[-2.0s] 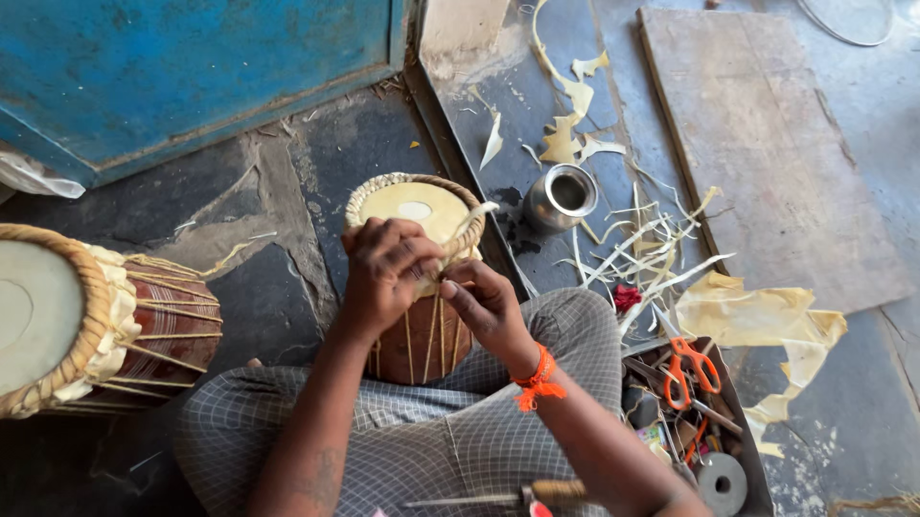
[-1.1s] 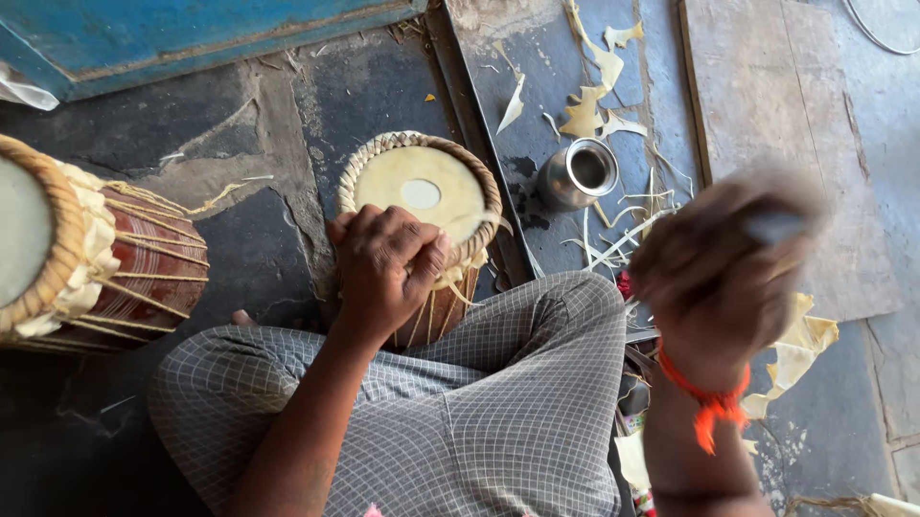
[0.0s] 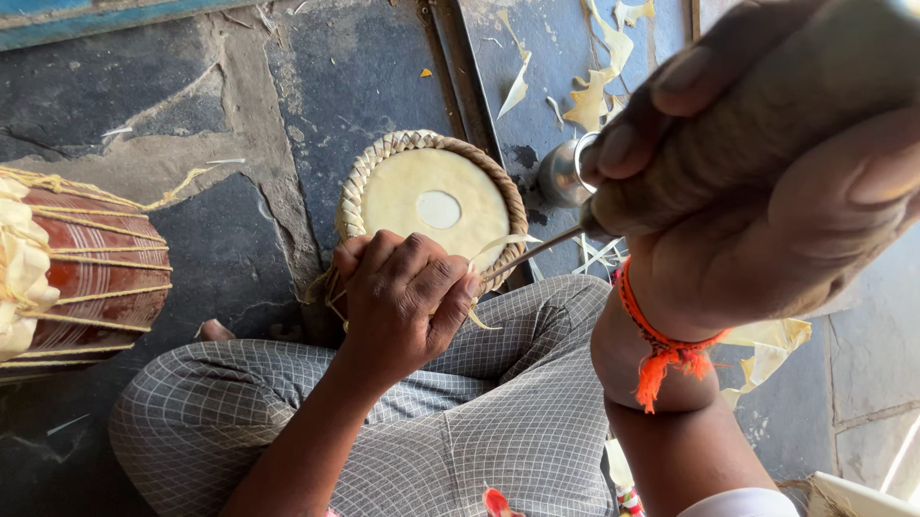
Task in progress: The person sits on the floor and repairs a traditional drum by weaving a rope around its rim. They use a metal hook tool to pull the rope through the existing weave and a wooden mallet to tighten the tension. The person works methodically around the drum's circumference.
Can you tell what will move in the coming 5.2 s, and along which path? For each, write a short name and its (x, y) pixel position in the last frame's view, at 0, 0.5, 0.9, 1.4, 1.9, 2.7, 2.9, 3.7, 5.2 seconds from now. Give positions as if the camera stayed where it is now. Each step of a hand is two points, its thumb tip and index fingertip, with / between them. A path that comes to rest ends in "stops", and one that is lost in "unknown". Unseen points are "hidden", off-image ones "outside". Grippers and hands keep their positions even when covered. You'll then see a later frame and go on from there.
wooden-handled metal awl: (647, 201) (585, 140) (554, 161) (515, 162) (548, 182) (700, 345) (688, 351) (645, 261) (671, 336)
left hand: (478, 280)/(465, 274) (479, 284)/(466, 274) (488, 301)/(469, 282) (483, 301)/(470, 284) (487, 305)/(468, 285) (487, 298)/(474, 272) (485, 295)/(474, 274) (488, 294)/(480, 266) (491, 288)/(478, 254)
right hand: (668, 129)/(624, 188) (727, 32)/(630, 80) outside/(645, 39) (654, 23)/(634, 46) (644, 82)/(636, 78) (750, 401)/(679, 326) (719, 394)/(659, 320) (673, 294)/(599, 259) (693, 386)/(649, 323)

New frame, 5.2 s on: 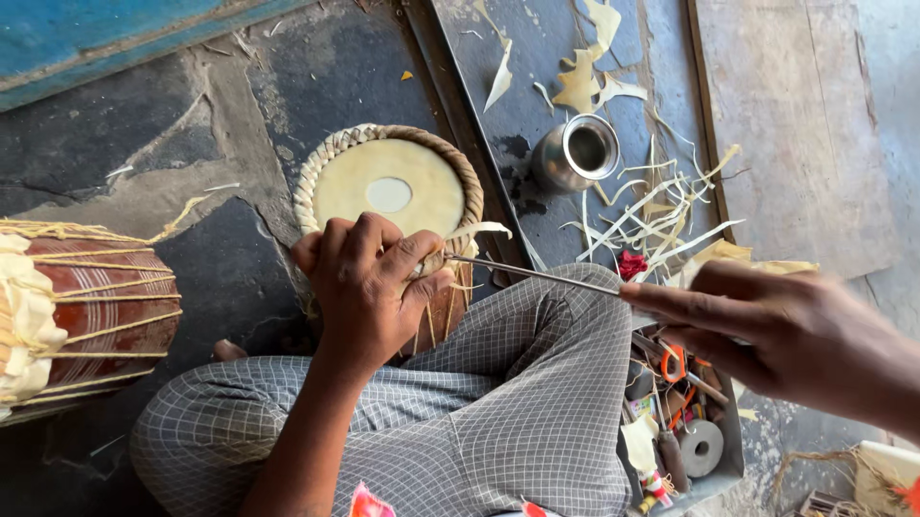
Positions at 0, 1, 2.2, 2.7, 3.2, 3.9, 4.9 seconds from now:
small drum with braided rim: (391, 230) (387, 218) (370, 235) (362, 246) (360, 263) (354, 267) (398, 281)
wooden-handled metal awl: (647, 302) (657, 300) (583, 332) (555, 312) (464, 307) (433, 321) (454, 344)
left hand: (458, 277)/(439, 245) (462, 282)/(449, 250) (437, 270)/(422, 240) (432, 274)/(415, 239) (428, 269)/(381, 216) (370, 229)/(363, 224) (454, 292)/(426, 273)
right hand: (675, 349)/(624, 291) (687, 337)/(623, 281) (607, 352)/(573, 313) (566, 348)/(546, 297) (458, 329)/(458, 336) (424, 334)/(426, 336) (465, 285)/(434, 259)

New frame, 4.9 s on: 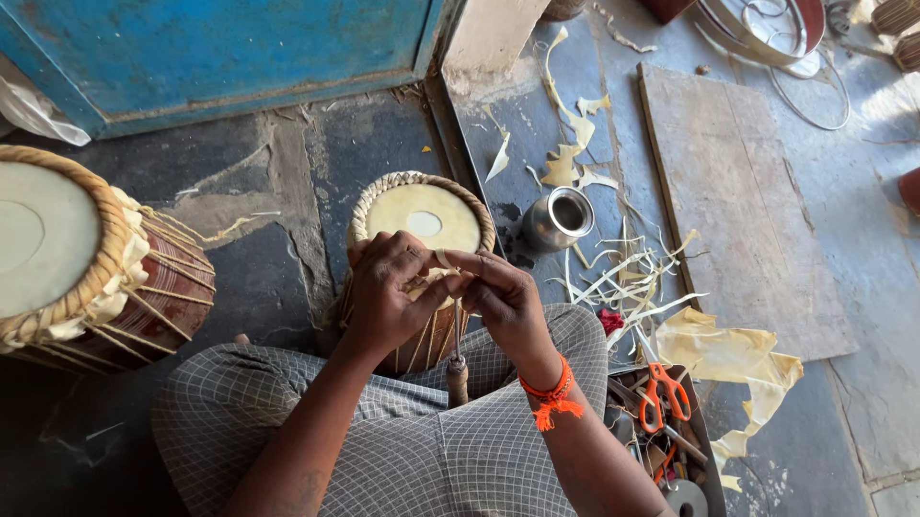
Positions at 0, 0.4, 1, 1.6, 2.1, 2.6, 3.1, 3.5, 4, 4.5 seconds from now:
small drum with braided rim: (417, 266) (403, 258) (396, 255) (398, 253) (402, 246) (396, 234) (414, 262) (413, 251) (407, 246) (404, 238)
wooden-handled metal awl: (457, 359) (457, 359) (457, 359) (457, 359) (457, 359) (452, 278) (478, 499) stops
left hand: (459, 278)/(439, 264) (439, 262)/(430, 259) (441, 260)/(432, 258) (442, 258)/(431, 257) (449, 271)/(439, 262) (416, 178)/(410, 165) (445, 270)/(430, 252) (445, 275)/(441, 252) (444, 273)/(437, 253) (442, 281)/(443, 268)
right hand: (468, 283)/(446, 255) (486, 257)/(476, 234) (480, 255)/(468, 246) (463, 267)/(458, 253) (475, 263)/(480, 265) (461, 381)/(456, 378) (504, 362)/(494, 342) (445, 284)/(452, 282) (459, 310)/(474, 308) (445, 313)/(455, 315)

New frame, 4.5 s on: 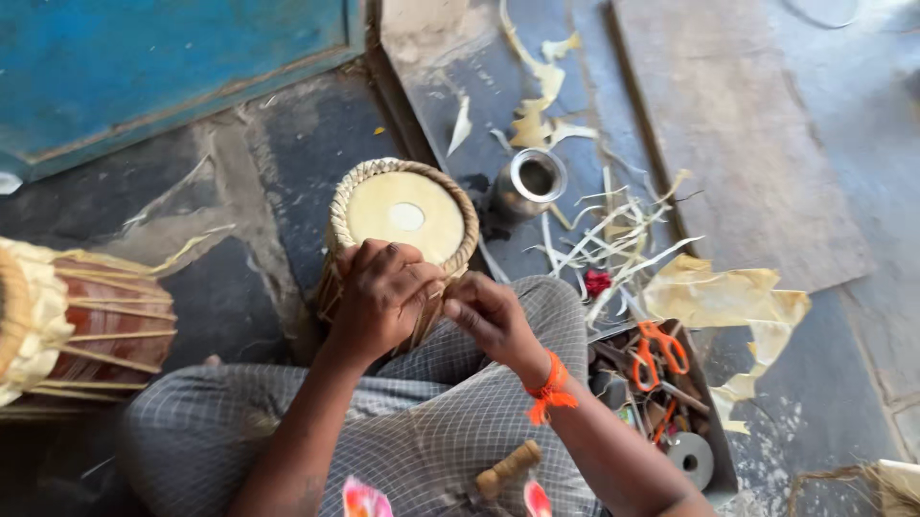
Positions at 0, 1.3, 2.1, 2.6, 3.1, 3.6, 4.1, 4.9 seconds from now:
small drum with braided rim: (400, 244) (404, 259) (424, 263) (425, 257) (408, 231) (392, 212) (400, 215) (411, 243)
wooden-handled metal awl: (486, 485) (474, 270) (615, 211) (602, 194) (576, 136) (476, 140) (399, 131) (443, 213)
left hand: (441, 286)/(442, 273) (397, 251)/(392, 205) (375, 228)/(373, 178) (381, 246)/(351, 196) (401, 251)/(409, 215) (396, 244)/(403, 211) (387, 242)/(394, 221) (377, 259)/(386, 240)
right hand: (449, 315)/(460, 316) (429, 259)/(441, 272) (610, 229)/(624, 203) (594, 194)/(610, 171) (601, 169)/(602, 105) (535, 107)/(515, 91) (523, 90)/(516, 104) (450, 139)/(434, 153)

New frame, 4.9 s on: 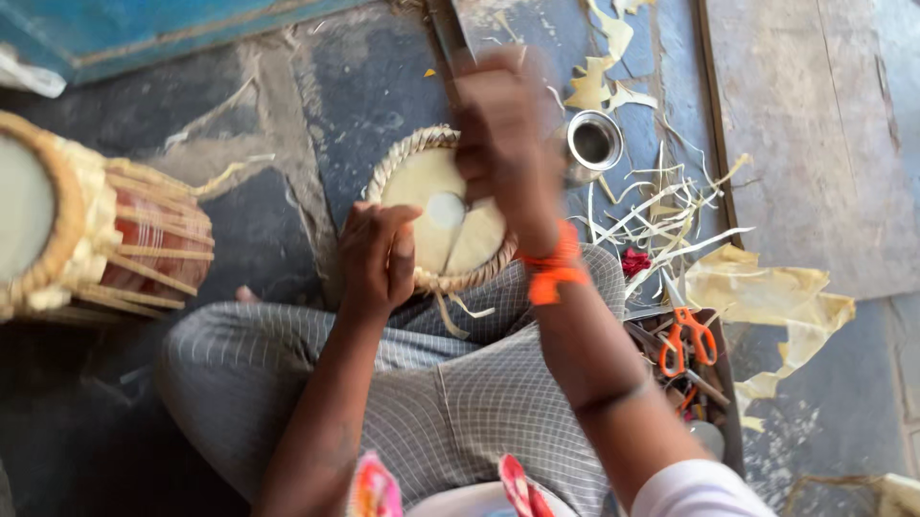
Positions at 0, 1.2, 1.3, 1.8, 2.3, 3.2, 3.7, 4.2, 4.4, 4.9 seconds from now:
small drum with braided rim: (438, 215) (462, 240) (464, 235) (462, 226) (461, 228) (448, 219) stops
wooden-handled metal awl: (471, 187) (454, 176) stops
long pale rawhide strip: hidden hidden hidden (632, 202) (642, 204) (571, 244) (463, 396) (488, 412) (518, 348) (469, 373)
left hand: (407, 231)/(414, 212) (404, 241)/(399, 217) (408, 235)/(400, 217) (410, 218)/(400, 212) (427, 209)/(422, 199) (498, 272)/(487, 249) (502, 320)/(508, 296) (506, 401)/(510, 390) (500, 418)/(497, 418) (470, 399)/(471, 368)
right hand: (480, 109)/(462, 123) (598, 194)/(591, 190) (609, 224)/(614, 228) (614, 223)/(615, 222) (653, 214)/(637, 200) (572, 259)/(571, 250) (507, 400)/(508, 365) (526, 359)/(528, 365) (586, 271)/(584, 274) (473, 375)/(487, 373)

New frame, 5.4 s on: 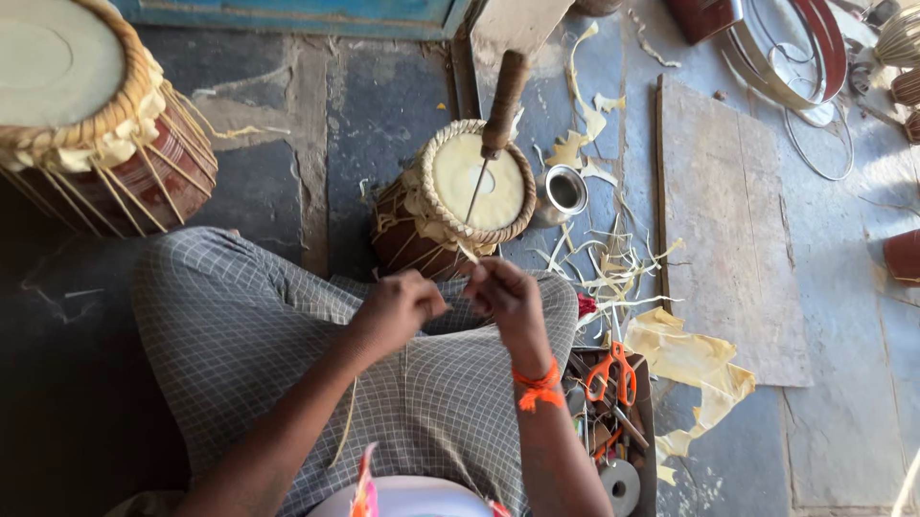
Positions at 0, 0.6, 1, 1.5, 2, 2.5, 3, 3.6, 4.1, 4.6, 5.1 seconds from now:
small drum with braided rim: (460, 198) (460, 198) (460, 198) (460, 198) (460, 198) (460, 198) (460, 198) (454, 216) (470, 192) (468, 183) (468, 196)
wooden-handled metal awl: (493, 138) (493, 138) (493, 138) (493, 138) (493, 138) (493, 138) (493, 138) (647, 133) (454, 426) stops
long pale rawhide strip: (388, 345) (444, 326) (424, 354) (374, 378) stops
left hand: (442, 305)/(437, 305) (440, 299)/(435, 297) (437, 421)/(441, 424) (418, 298)/(412, 277) (449, 257)/(444, 254) (444, 251)/(437, 246) (443, 200)/(435, 182) (489, 172)/(478, 140) (471, 250)/(461, 220) (470, 235)/(457, 218) (461, 244)/(454, 222)
right hand: (476, 272)/(465, 267) (467, 282)/(459, 281) (461, 287)/(454, 284) (452, 287)/(448, 287) (454, 277)/(458, 276) (462, 279)/(459, 275) (499, 249)/(507, 243) (535, 230)/(531, 190) (489, 243)/(499, 220) (485, 222)/(485, 214) (527, 274)/(515, 288)

